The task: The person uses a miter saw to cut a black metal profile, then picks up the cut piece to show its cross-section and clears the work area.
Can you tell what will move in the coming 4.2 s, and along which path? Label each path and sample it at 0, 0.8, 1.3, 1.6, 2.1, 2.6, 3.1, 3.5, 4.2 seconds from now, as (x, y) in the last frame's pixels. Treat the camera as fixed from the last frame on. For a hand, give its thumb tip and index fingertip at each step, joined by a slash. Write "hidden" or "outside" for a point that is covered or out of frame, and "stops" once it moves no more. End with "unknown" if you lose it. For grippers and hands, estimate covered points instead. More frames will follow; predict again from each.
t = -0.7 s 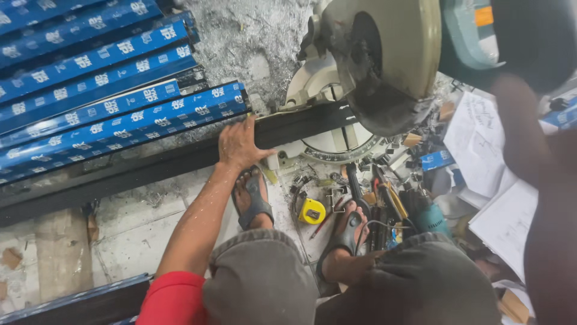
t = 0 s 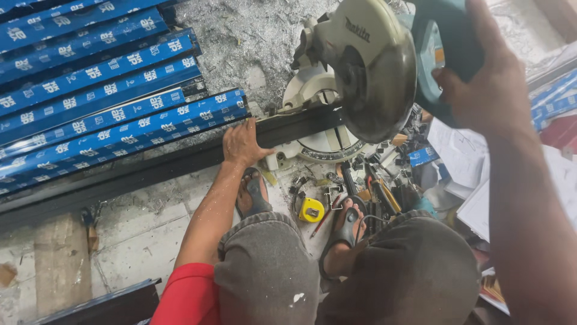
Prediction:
Makita miter saw head with teal handle: (397, 68) (385, 87) stops
right hand: (441, 74)/(473, 1) (422, 119)/(455, 73) (421, 120)/(455, 77) (420, 121)/(455, 78) (421, 122)/(455, 79) (421, 121)/(455, 78) (420, 121)/(454, 78) stops

